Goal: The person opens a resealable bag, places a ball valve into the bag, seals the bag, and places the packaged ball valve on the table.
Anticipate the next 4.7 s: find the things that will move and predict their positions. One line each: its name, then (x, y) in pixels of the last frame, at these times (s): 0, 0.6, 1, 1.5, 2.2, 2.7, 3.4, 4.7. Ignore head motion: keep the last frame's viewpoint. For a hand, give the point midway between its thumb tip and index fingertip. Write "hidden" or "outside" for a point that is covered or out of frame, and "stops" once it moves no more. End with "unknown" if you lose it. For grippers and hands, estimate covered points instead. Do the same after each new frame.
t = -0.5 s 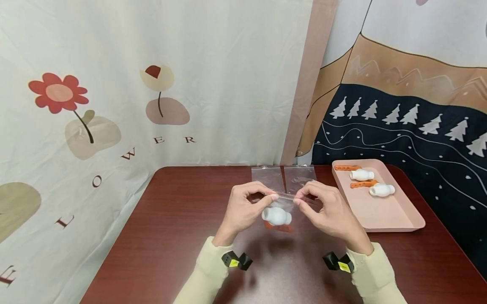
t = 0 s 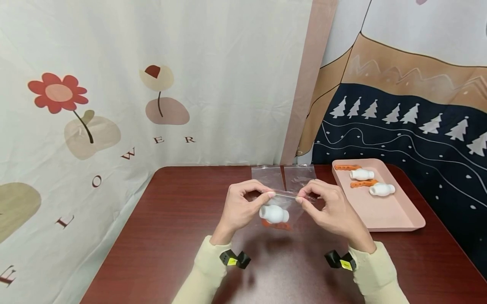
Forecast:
clear resealable bag containing a ball valve: (279, 212) (277, 208) (280, 208) (280, 214) (282, 220) (281, 220) (275, 210) (293, 212)
left hand: (268, 195) (262, 191) (264, 193) (272, 197) (281, 206) (276, 203) (261, 192) (266, 188)
right hand: (292, 201) (299, 199) (303, 199) (297, 202) (281, 208) (284, 208) (294, 205) (306, 191)

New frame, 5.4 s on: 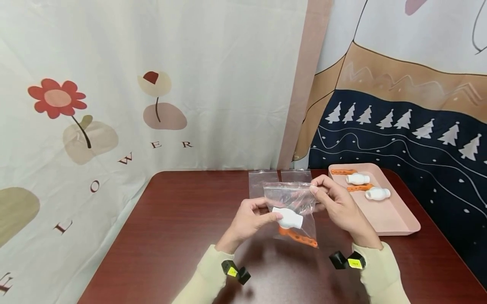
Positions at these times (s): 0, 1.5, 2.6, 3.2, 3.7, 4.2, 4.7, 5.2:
clear resealable bag containing a ball valve: (291, 215) (211, 231) (207, 241) (203, 243) stops
left hand: (276, 214) (197, 231) (187, 233) (183, 218) (206, 194) (240, 182) (260, 187) (266, 191)
right hand: (304, 191) (340, 208) stops

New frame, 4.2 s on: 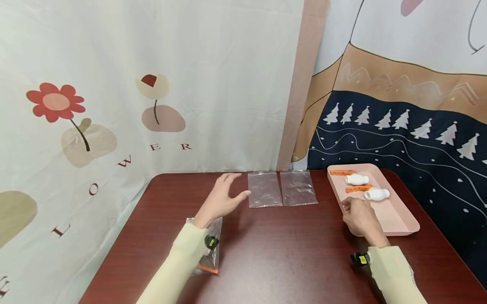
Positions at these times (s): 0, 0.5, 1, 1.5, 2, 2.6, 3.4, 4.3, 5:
empty clear resealable bag: (265, 189) (265, 189) (265, 189) (264, 191) (260, 198) (259, 204) (259, 204) (255, 204) (254, 205)
left hand: (239, 184) (259, 188) (265, 192) (263, 196) (260, 204) (258, 206) (241, 194) (238, 190) (235, 187)

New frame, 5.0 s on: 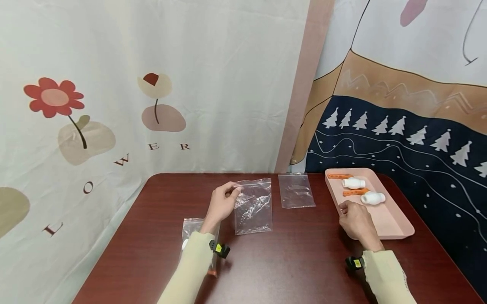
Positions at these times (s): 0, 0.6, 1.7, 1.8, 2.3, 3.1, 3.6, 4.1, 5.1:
empty clear resealable bag: (253, 207) (265, 218) (270, 225) (271, 226) (273, 232) (276, 217) (278, 217) (276, 218) (273, 218)
left hand: (235, 188) (245, 199) (262, 209) (264, 211) (263, 206) (273, 214) (268, 212) (269, 213) (264, 221)
right hand: (336, 212) (333, 208) (279, 205) (278, 209) (280, 215) (271, 212) (268, 215) stops

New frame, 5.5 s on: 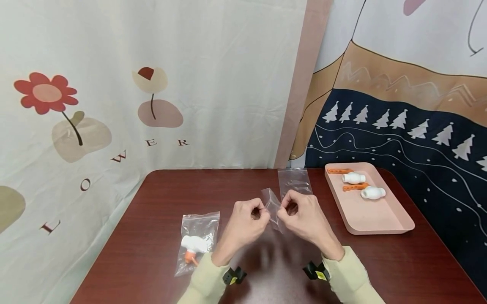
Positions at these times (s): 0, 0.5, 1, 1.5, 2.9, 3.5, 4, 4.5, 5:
empty clear resealable bag: (272, 215) (269, 215) (271, 220) (273, 220) (270, 223) (263, 229) (260, 222) stops
left hand: (257, 218) (246, 216) (242, 219) (259, 209) (258, 212) (257, 205) (252, 197) stops
right hand: (278, 211) (287, 212) (289, 216) (287, 213) (287, 214) (279, 208) (295, 191) (323, 179) (345, 185)

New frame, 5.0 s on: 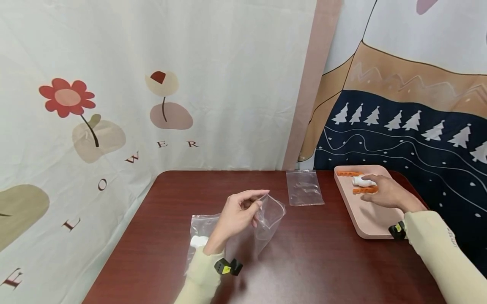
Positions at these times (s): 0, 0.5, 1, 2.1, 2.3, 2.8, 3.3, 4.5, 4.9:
white ball valve with orange handle: (374, 193) (377, 195) (376, 196) (368, 191) (363, 189) (351, 187) (329, 186) (289, 197) (280, 205)
right hand: (355, 188) (368, 197) (368, 198) (357, 189) (355, 188) (344, 185) (324, 183) (286, 200) (275, 209)

